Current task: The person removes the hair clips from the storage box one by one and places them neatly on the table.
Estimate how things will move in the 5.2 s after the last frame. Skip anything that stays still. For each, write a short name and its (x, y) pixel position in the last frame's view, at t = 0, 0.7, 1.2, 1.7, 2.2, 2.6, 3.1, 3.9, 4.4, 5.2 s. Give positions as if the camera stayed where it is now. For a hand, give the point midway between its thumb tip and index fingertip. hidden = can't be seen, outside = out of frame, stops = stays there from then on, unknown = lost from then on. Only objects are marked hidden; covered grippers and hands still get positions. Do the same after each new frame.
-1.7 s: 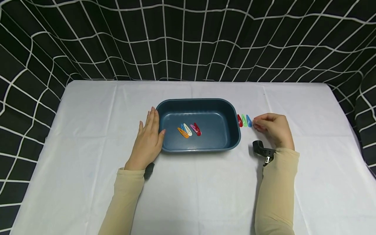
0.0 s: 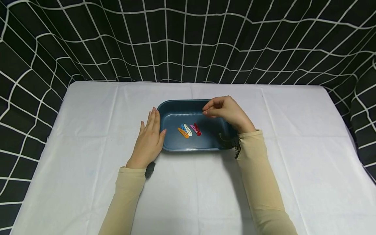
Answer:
blue hair clip: (183, 127) (183, 127) (183, 127) (183, 127) (180, 129) (178, 131) (178, 132) (178, 134) (185, 127) (193, 121)
right hand: (211, 113) (195, 123) (194, 126) (194, 128) (192, 130) (190, 132) (190, 134) (190, 132) (193, 126) (203, 120)

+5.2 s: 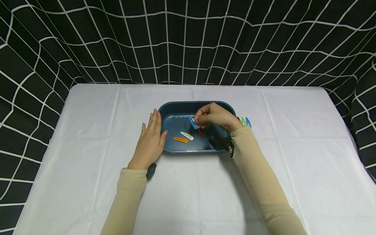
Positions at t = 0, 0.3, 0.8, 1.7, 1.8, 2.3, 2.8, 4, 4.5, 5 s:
blue hair clip: (194, 123) (198, 118) (207, 119) (222, 114) (225, 114) (235, 113) (248, 112) (257, 118) (255, 123) (254, 123)
right hand: (203, 121) (206, 118) (215, 118) (229, 116) (231, 115) (240, 114) (252, 114) (260, 119) (258, 122) (256, 124)

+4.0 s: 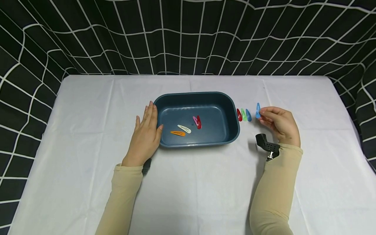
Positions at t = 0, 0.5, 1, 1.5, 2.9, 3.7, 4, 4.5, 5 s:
right hand: (261, 112) (259, 115) (257, 117) (259, 116) (258, 114) (258, 105) (249, 105) (232, 107) (213, 106)

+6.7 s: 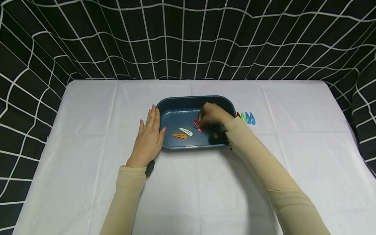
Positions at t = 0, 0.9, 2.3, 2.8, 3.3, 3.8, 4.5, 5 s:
red hair clip: (200, 125) (200, 122) (220, 112) (220, 111) (224, 110) (239, 108) (256, 107) (263, 111)
right hand: (206, 124) (208, 120) (226, 113) (227, 113) (231, 111) (243, 108) (259, 109) (265, 112)

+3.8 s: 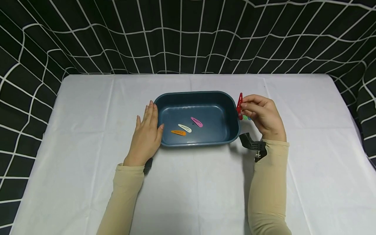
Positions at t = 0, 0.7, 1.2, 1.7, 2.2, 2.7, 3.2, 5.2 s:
red hair clip: (240, 104) (258, 103) (265, 107) (262, 114) (260, 115) stops
right hand: (244, 104) (261, 105) (267, 108) (264, 113) (261, 115) (261, 115) (261, 114) (248, 99)

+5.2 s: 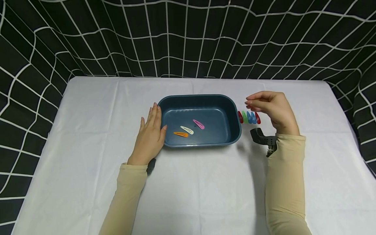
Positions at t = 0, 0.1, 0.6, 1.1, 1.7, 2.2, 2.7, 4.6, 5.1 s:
right hand: (249, 102) (246, 102) (227, 104) (212, 109) (208, 114) (208, 119) (207, 122) stops

